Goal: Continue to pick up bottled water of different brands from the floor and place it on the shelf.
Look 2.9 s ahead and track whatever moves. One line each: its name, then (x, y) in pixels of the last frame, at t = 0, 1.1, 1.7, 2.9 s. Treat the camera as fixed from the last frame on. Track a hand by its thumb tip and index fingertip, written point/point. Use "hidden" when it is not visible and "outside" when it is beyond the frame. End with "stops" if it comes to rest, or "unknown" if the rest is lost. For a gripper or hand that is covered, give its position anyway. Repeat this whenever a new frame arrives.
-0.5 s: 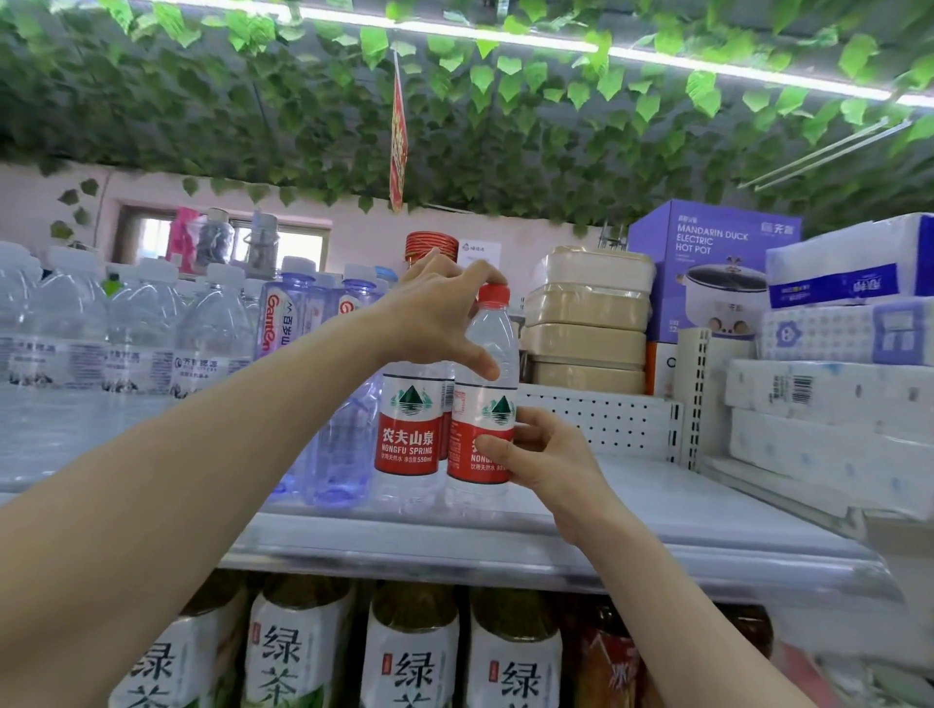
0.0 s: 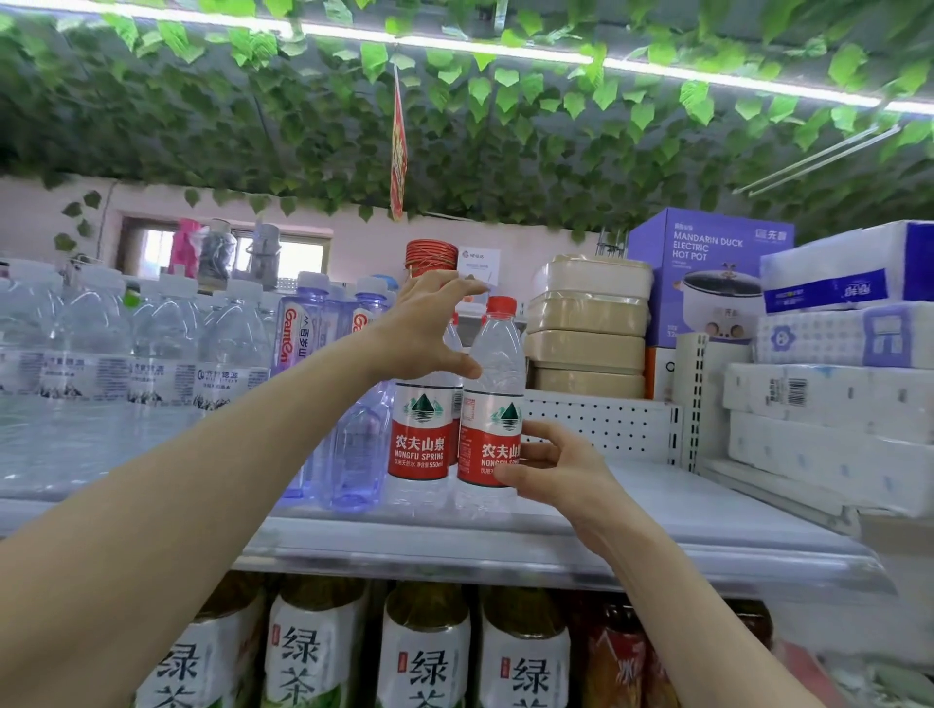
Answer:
red-capped Nongfu Spring water bottle: (492, 412) (493, 413) (491, 410) (465, 412)
left hand: (482, 371)/(482, 281) (452, 370)/(455, 278) (457, 373)/(456, 289) (264, 397)/(252, 271)
right hand: (492, 472)/(506, 425) (485, 459)/(498, 430) (479, 461)/(500, 431) (424, 452)/(483, 389)

